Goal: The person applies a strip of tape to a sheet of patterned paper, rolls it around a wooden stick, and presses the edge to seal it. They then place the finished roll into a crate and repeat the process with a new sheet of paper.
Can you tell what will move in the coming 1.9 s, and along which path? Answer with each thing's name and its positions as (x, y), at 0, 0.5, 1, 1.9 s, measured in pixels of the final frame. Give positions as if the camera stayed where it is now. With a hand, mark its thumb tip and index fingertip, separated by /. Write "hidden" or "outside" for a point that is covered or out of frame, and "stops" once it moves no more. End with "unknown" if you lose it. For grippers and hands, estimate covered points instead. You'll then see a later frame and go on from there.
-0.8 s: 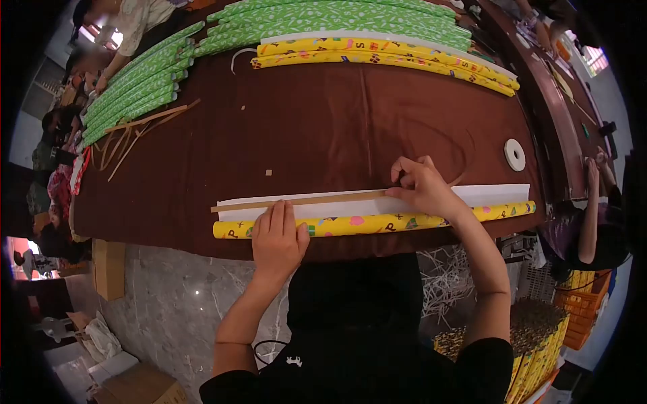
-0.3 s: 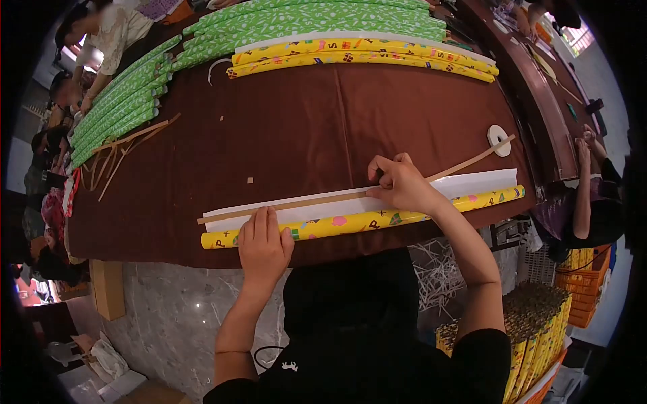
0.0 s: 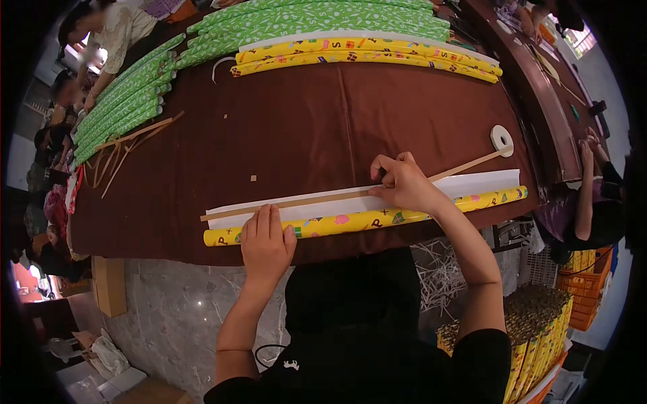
long brown tape strip: (362, 194) (364, 193) (376, 190) (390, 191)
left hand: (287, 229)/(273, 208) (339, 223)/(328, 204) (372, 217)/(363, 196) (371, 218)/(364, 195)
right hand: (374, 194)/(379, 180) (375, 194)/(379, 178) (425, 174)/(434, 167) (514, 181)/(514, 182)

